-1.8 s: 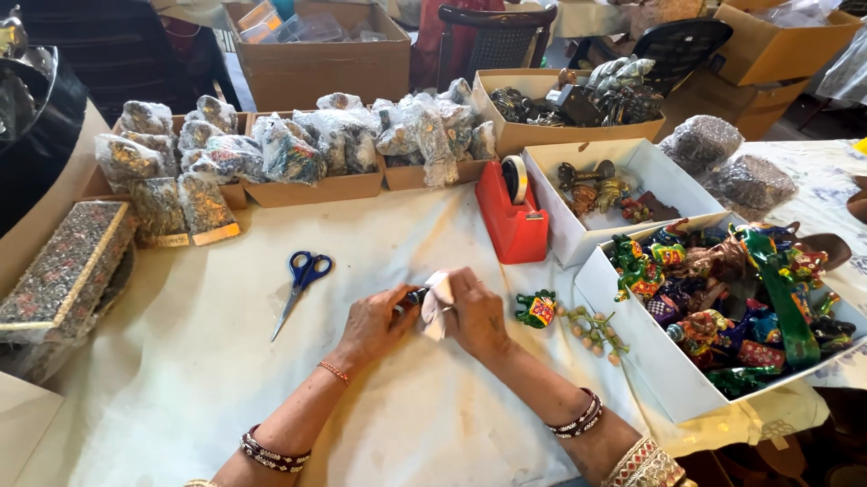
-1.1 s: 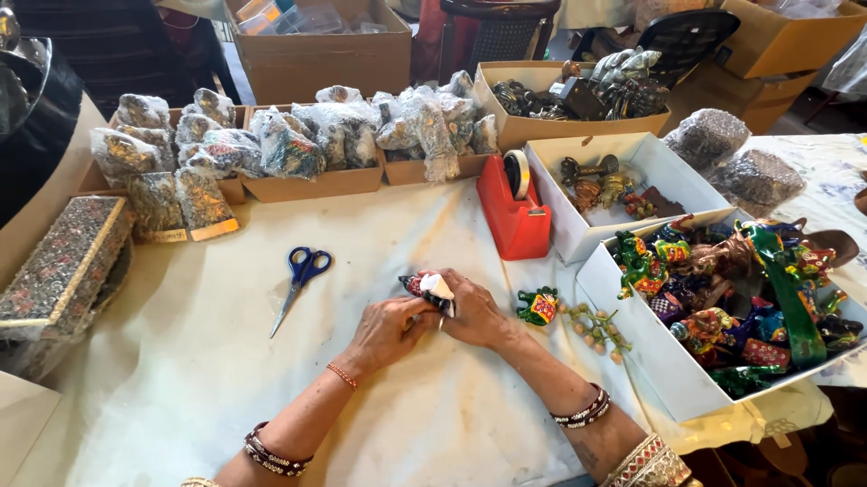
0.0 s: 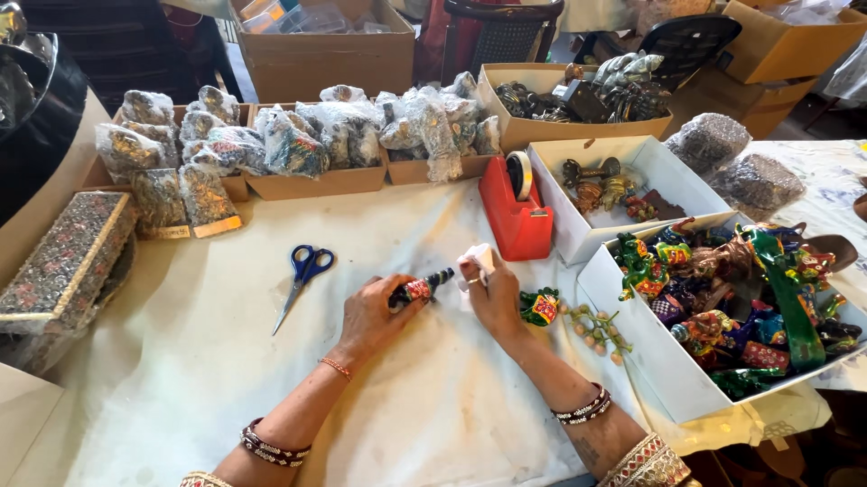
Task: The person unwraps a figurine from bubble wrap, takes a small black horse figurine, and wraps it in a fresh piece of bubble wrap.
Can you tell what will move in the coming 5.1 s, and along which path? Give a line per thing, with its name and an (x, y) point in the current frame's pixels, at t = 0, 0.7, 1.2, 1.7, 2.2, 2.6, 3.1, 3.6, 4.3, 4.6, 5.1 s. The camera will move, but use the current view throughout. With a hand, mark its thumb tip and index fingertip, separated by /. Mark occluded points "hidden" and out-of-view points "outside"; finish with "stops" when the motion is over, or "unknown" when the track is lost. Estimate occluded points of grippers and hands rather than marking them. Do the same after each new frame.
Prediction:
black horse figurine with red saddle: (417, 289) (428, 299) (422, 298) (424, 299) (429, 294) (423, 298) (420, 299) (407, 272) (430, 291) (424, 311) (440, 304)
pale pink cloth: (474, 266) (468, 280) (442, 297) (448, 294) (459, 284) (442, 290) (443, 296) (451, 286) (472, 271) (438, 302) (466, 266)
left hand: (422, 304)/(412, 281) (433, 316)/(420, 294) (430, 314)/(419, 293) (434, 316)/(420, 294) (431, 316)/(418, 292) (431, 316)/(420, 291) (429, 313)/(418, 287) (406, 285)/(394, 269) (430, 306)/(417, 285) (442, 321)/(424, 307) (440, 322)/(428, 298)
right hand: (462, 259)/(466, 259) (468, 264)/(469, 265) (441, 295)/(441, 270) (441, 297)/(443, 274) (461, 273)/(468, 256) (450, 299)/(434, 267) (452, 301)/(432, 271) (440, 294)/(452, 255) (479, 279)/(466, 248) (430, 307)/(432, 288) (458, 268)/(467, 271)

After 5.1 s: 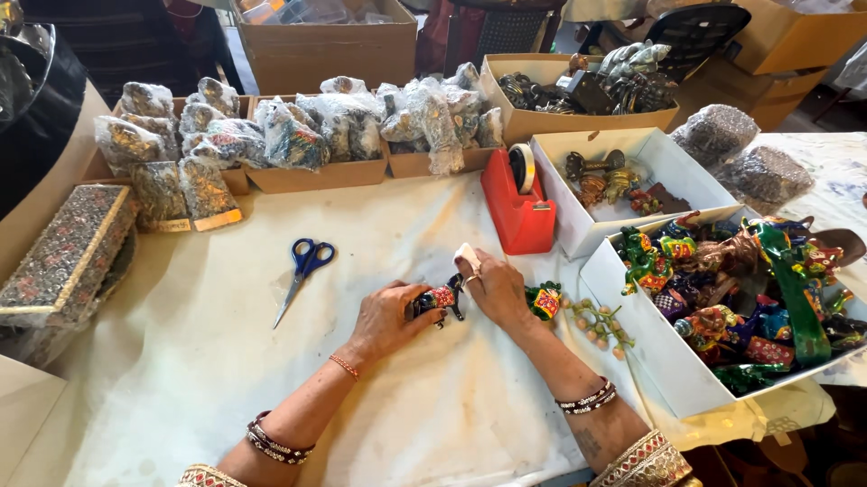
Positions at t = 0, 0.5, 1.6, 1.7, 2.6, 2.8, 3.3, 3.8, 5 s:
black horse figurine with red saddle: (442, 298) (442, 296) (426, 279) (428, 277) (439, 275) stops
pale pink cloth: (467, 260) (461, 263) (504, 257) stops
left hand: (442, 316)/(430, 291) (441, 314)/(430, 290) (423, 296)/(416, 270) (422, 297)/(416, 269) (437, 318)/(429, 310) (438, 318)/(432, 309) (430, 316)/(433, 297) (377, 376)/(378, 332) outside
right hand: (459, 261)/(469, 264) (453, 267)/(463, 264) (464, 268)/(459, 252) (457, 272)/(452, 258) (407, 361)/(408, 344) (407, 359)/(413, 341) (414, 351)/(421, 338) (415, 340)/(418, 326) (421, 331)/(423, 315)

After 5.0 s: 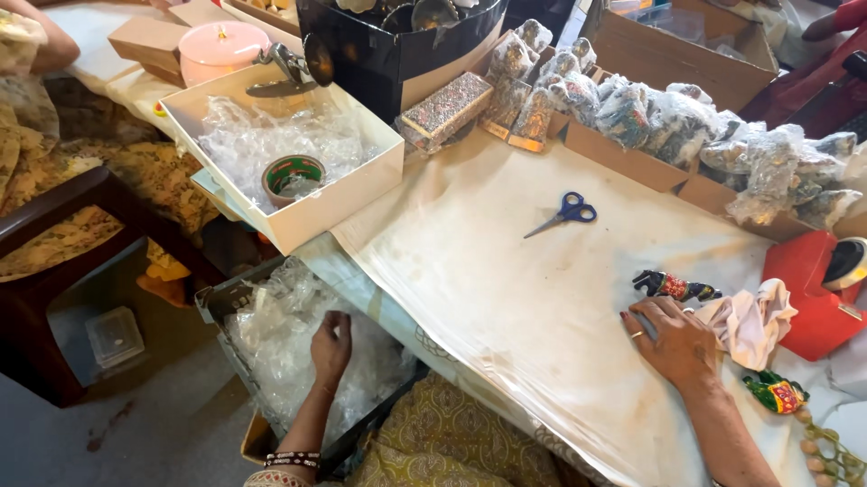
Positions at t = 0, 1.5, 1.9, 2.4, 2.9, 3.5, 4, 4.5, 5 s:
clear bubble wrap sheet: hidden (529, 301) (533, 315) (523, 313) (526, 318) (546, 310) (569, 298) (581, 289) (584, 307)
left hand: (348, 317)/(347, 319) (514, 278)/(520, 276) (540, 322)/(535, 280) (552, 365)/(554, 362) (445, 322)/(438, 299) (364, 325)/(368, 318) (362, 377)/(346, 349) (394, 266)/(390, 262) (549, 321)/(548, 305)
right hand: (629, 318)/(637, 308) (562, 355)/(586, 297) (561, 350)/(564, 330) (556, 371)/(565, 318) (596, 355)/(569, 318) (610, 336)/(595, 309) (622, 341)/(606, 301) (622, 318)/(626, 288) (630, 315)/(631, 300)

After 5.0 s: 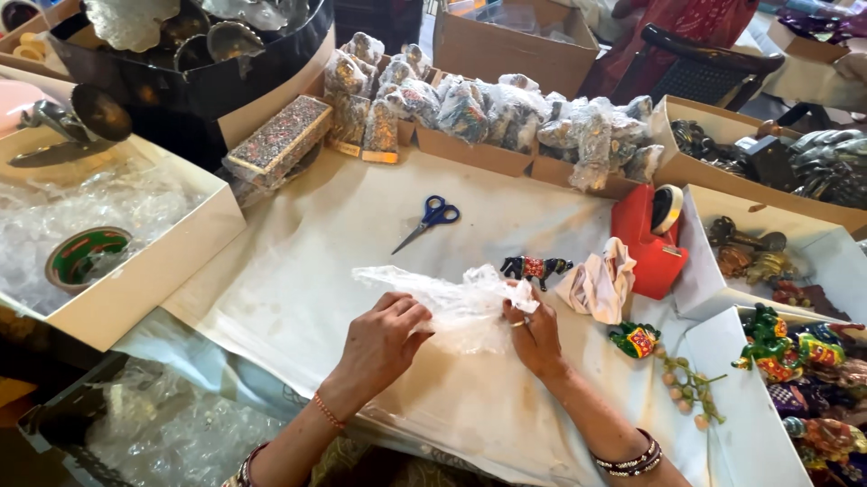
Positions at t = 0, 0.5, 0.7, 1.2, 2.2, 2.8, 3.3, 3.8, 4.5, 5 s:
clear bubble wrap sheet: (463, 308) (457, 313) (455, 313) (453, 311) (447, 332) (434, 319) (453, 291) (450, 291) (455, 294) (472, 280)
small crumpled plastic scrap: hidden hidden hidden hidden hidden (366, 323) (141, 352) hidden hidden hidden
left hand: (429, 334)/(425, 319) (424, 334)/(417, 322) (423, 334)/(418, 323) (423, 337)/(419, 321) (427, 348)/(415, 291) (374, 314)/(374, 310) (143, 360)/(128, 365) (266, 425)/(248, 405) (385, 315)/(371, 257) (449, 239)/(450, 246)
right hand: (509, 302)/(507, 287) (499, 313)/(493, 287) (501, 320)/(491, 292) (496, 317)/(489, 291) (457, 358)/(473, 298) (474, 335)/(478, 315) (485, 311)/(492, 284) (484, 314)/(492, 289) (488, 313)/(489, 282) (513, 296)/(515, 265)

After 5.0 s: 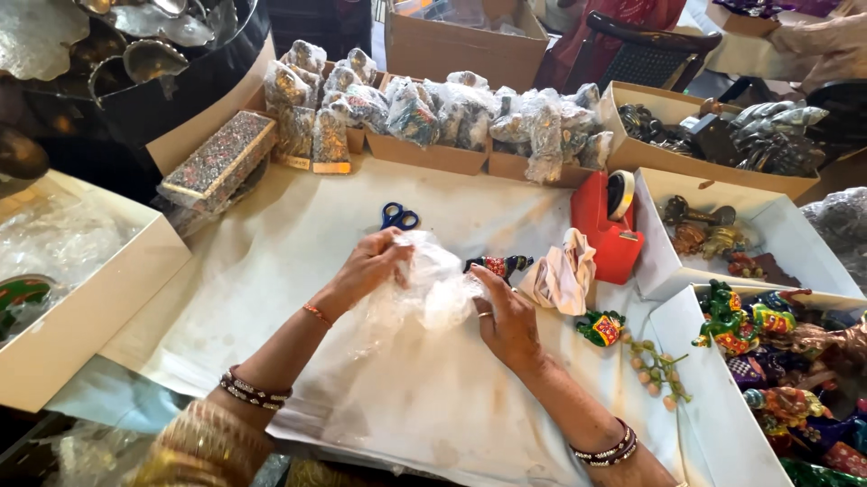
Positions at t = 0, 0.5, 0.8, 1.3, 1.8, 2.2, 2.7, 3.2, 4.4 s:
clear bubble wrap sheet: (436, 287) (468, 271) (489, 258) (478, 262) (445, 300) (434, 288) (431, 294) (430, 289) (458, 292)
crumpled bubble wrap strip: hidden (366, 235) (355, 245) (376, 253) (393, 265) (305, 211) (178, 199) (172, 196) (166, 199)
left hand: (410, 246)/(412, 253) (346, 221)/(352, 223) (327, 213)/(332, 217) (379, 250)/(386, 249) (405, 283)/(402, 260) (319, 220)/(320, 214) (250, 210)/(189, 211) (279, 207)/(219, 192) (359, 237)/(354, 203)
right hand: (479, 298)/(477, 268) (512, 277)/(510, 263) (530, 263)/(536, 250) (519, 268)/(525, 252) (480, 298)/(475, 272) (482, 299)/(471, 277) (480, 299)/(470, 278) (479, 299)/(471, 278) (506, 273)/(499, 278)

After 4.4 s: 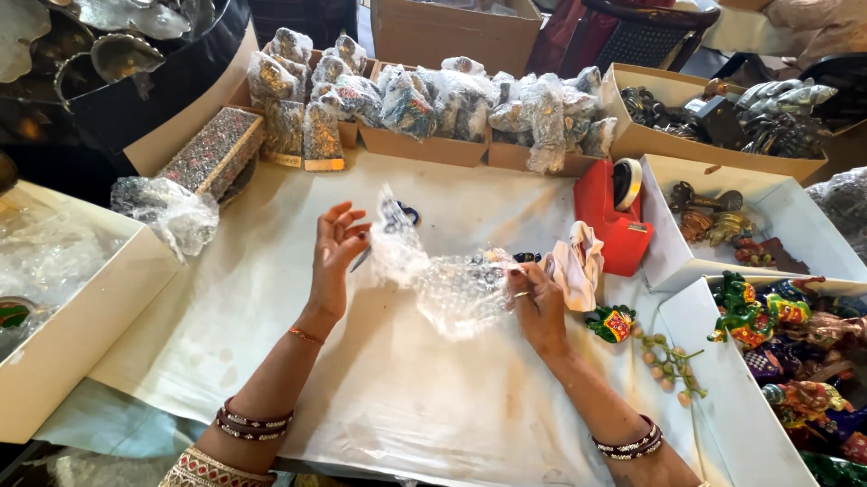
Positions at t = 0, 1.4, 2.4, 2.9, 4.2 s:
clear bubble wrap sheet: (463, 294) (437, 307) (434, 310) (433, 303) (448, 339)
small bubble wrap piece: (394, 241) (162, 182) (133, 197) (159, 212) (196, 236)
left hand: (359, 241)/(352, 206) (211, 210)/(181, 182) (254, 209)/(195, 176) (235, 210)/(183, 198) (449, 305)/(445, 303)
right hand: (513, 273)/(505, 278) (477, 303)/(484, 298) stops

